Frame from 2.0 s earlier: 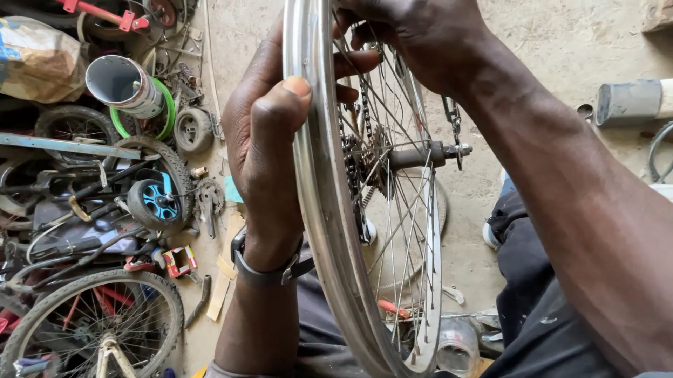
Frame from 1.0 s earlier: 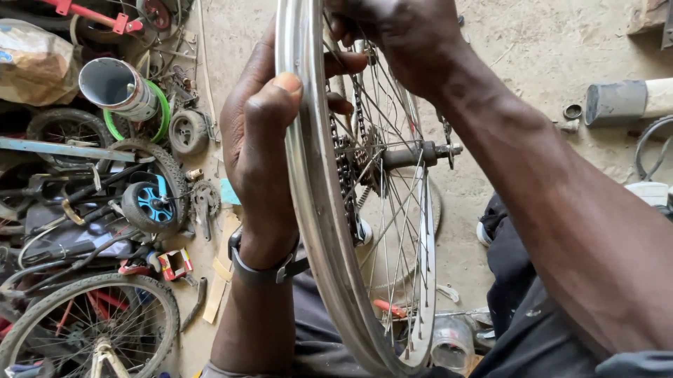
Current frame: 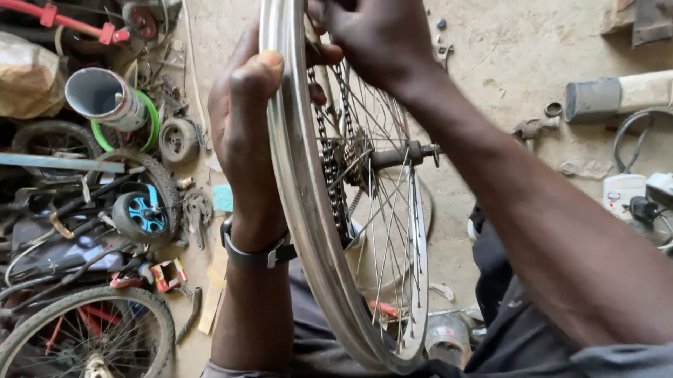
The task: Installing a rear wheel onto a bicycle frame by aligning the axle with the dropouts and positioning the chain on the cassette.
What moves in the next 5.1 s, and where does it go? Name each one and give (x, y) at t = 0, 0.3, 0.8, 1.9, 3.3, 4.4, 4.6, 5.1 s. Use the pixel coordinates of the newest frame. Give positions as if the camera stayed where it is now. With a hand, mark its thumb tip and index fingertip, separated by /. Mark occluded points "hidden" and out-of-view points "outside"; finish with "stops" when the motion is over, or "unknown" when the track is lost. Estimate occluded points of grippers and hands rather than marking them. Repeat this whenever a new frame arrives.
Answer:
silver spoked rear wheel without tire: (350, 161) (356, 163) (356, 159) (372, 150) (355, 161) (335, 214) (336, 207) (351, 146)
small round metal spoke wrench: hidden outside (325, 15) (327, 1) outside (330, 48) (336, 32) (318, 27)
left hand: (261, 64)/outside (281, 112)/(296, 23) (303, 169)/(305, 55) (306, 132)/(310, 42) (287, 125)/(279, 38) (283, 165)/(252, 67) (274, 145)/(259, 62) (290, 110)/(264, 22)
right hand: outside/(326, 9) outside/(321, 15) outside/(329, 38) (317, 9)/outside (322, 21)/(325, 9) (327, 55)/(312, 23) (341, 48)/(313, 8) (316, 9)/outside

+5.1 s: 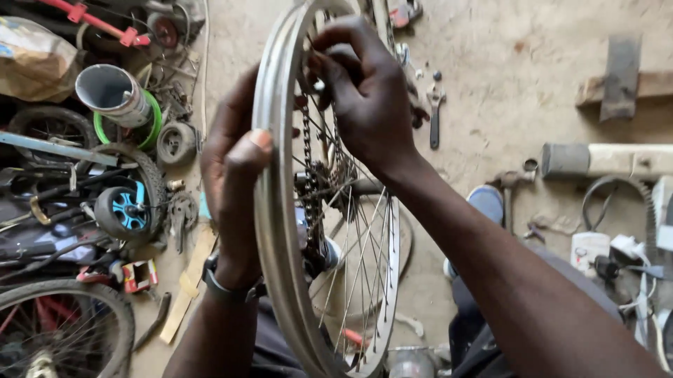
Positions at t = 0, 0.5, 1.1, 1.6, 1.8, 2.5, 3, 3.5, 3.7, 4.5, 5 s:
silver spoked rear wheel without tire: (328, 189) (334, 178) (332, 176) (337, 173) (340, 170) (340, 174) (338, 173) (339, 172) (341, 175) (346, 167) (330, 228)
small round metal spoke wrench: (312, 76) (309, 69) (308, 58) hidden hidden hidden (314, 78) (315, 68) (315, 75) (317, 66) hidden
left hand: (272, 151)/(261, 67) (261, 138)/(268, 64) (255, 137)/(284, 92) (264, 126)/(289, 133) (265, 119)/(296, 118) (276, 121)/(300, 77) (277, 124)/(285, 59) (277, 128)/(290, 64) (275, 133)/(279, 55) (282, 122)/(280, 55) (294, 162)/(272, 74)
right hand: (312, 60)/(317, 45) (310, 56)/(300, 36) (307, 72)/(295, 52) (314, 61)/(309, 67) (321, 60)/(307, 62) (314, 61)/(297, 51) (325, 55)/(302, 70) (330, 55)/(304, 73) (328, 56)/(313, 71) (321, 47)/(319, 68) (321, 109)/(311, 79)

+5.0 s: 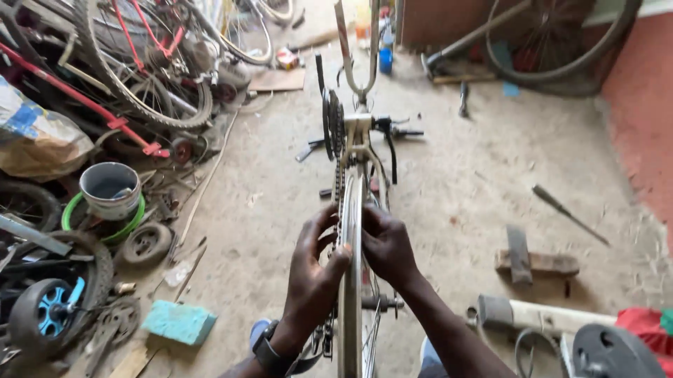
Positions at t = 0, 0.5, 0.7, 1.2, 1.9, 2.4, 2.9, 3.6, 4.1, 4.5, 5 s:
silver spoked rear wheel without tire: (355, 299) (357, 310) (360, 313) (361, 317) (361, 327) (351, 337) (352, 320) (361, 311) (352, 305) (352, 295) (383, 268)
left hand: (346, 250)/(338, 202) (350, 272)/(344, 218) (349, 265)/(342, 216) (353, 270)/(345, 216) (357, 252)/(352, 216) (350, 259)/(345, 216) (355, 258)/(346, 208) (360, 256)/(351, 209) (360, 264)/(346, 209) (361, 312)/(352, 260) outside/(350, 377)
right hand: (350, 227)/(347, 210) (358, 236)/(347, 222) (358, 239)/(348, 217) (362, 244)/(359, 229) (367, 238)/(362, 225) (373, 238)/(363, 212) (373, 230)/(360, 214) (370, 229)/(366, 217) (362, 230)/(358, 220) (435, 217)/(419, 219) (411, 250)/(407, 254)

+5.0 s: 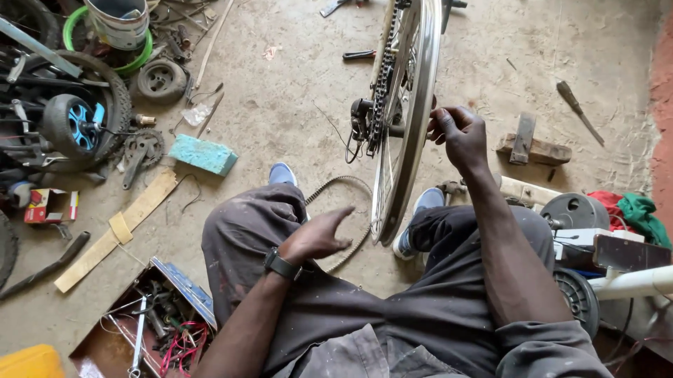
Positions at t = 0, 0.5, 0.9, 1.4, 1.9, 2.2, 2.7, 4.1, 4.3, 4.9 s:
left hand: (350, 247)/(358, 207) (326, 132)/(335, 123) (332, 117)/(339, 110) (330, 116)/(339, 110) (331, 117)/(339, 112) (330, 119)/(338, 113) (331, 120)/(338, 114) (330, 118)/(337, 114) (331, 118)/(338, 114) (336, 116)/(343, 113)
right hand: (438, 109)/(432, 114) (433, 104)/(431, 94) (424, 114)/(416, 94) (418, 165)/(404, 161) (428, 132)/(421, 114) (423, 123)/(423, 93) (419, 136)/(414, 120) (406, 181)/(401, 187) (422, 154)/(417, 158) (419, 121)/(417, 102)

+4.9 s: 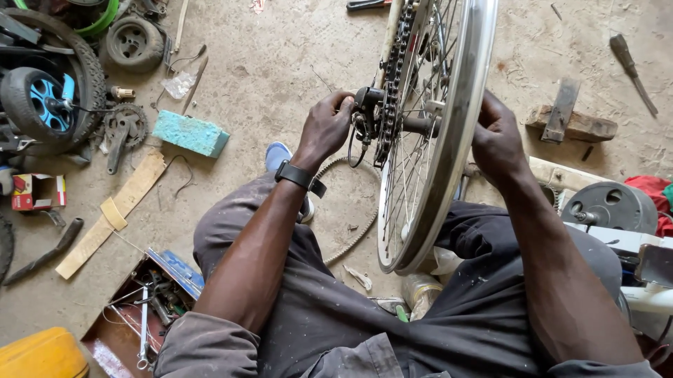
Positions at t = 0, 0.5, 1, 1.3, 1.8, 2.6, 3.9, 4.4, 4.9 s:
silver spoked rear wheel without tire: (436, 126) (440, 139) (439, 142) (437, 137) (435, 137) (443, 138) (417, 145) (427, 154) (431, 154)
left hand: (347, 106)/(355, 99) (350, 85)/(352, 93) (361, 84)/(362, 88) (369, 76)/(370, 78) (371, 80)/(374, 80) (374, 78)/(376, 78) (369, 96)/(362, 73) (379, 91)/(384, 92) (385, 81)/(384, 68)
right hand: (455, 114)/(453, 89) (460, 163)/(441, 151) (461, 198)/(451, 193) (462, 133)/(453, 108) (445, 136)/(440, 113) (444, 187)/(431, 182) (452, 140)/(438, 131) (452, 123)/(441, 124) (457, 112)/(454, 89)

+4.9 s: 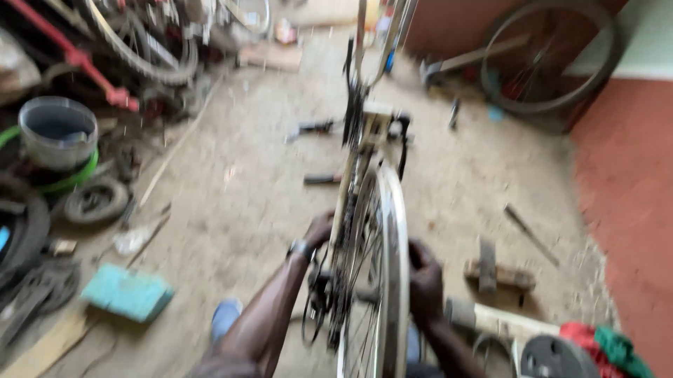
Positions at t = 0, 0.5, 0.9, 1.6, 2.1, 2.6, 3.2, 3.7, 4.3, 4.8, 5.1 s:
left hand: (340, 225)/(339, 214) (343, 215)/(344, 209) stops
right hand: (394, 258)/(390, 240) (401, 253)/(398, 249) (427, 253)/(405, 247) (401, 266)/(392, 272) (424, 252)/(415, 235) (403, 269)/(403, 271) (412, 292)/(405, 295) (405, 267)/(390, 247) (422, 283)/(406, 280) (399, 264)/(399, 257) (404, 285)/(388, 275)

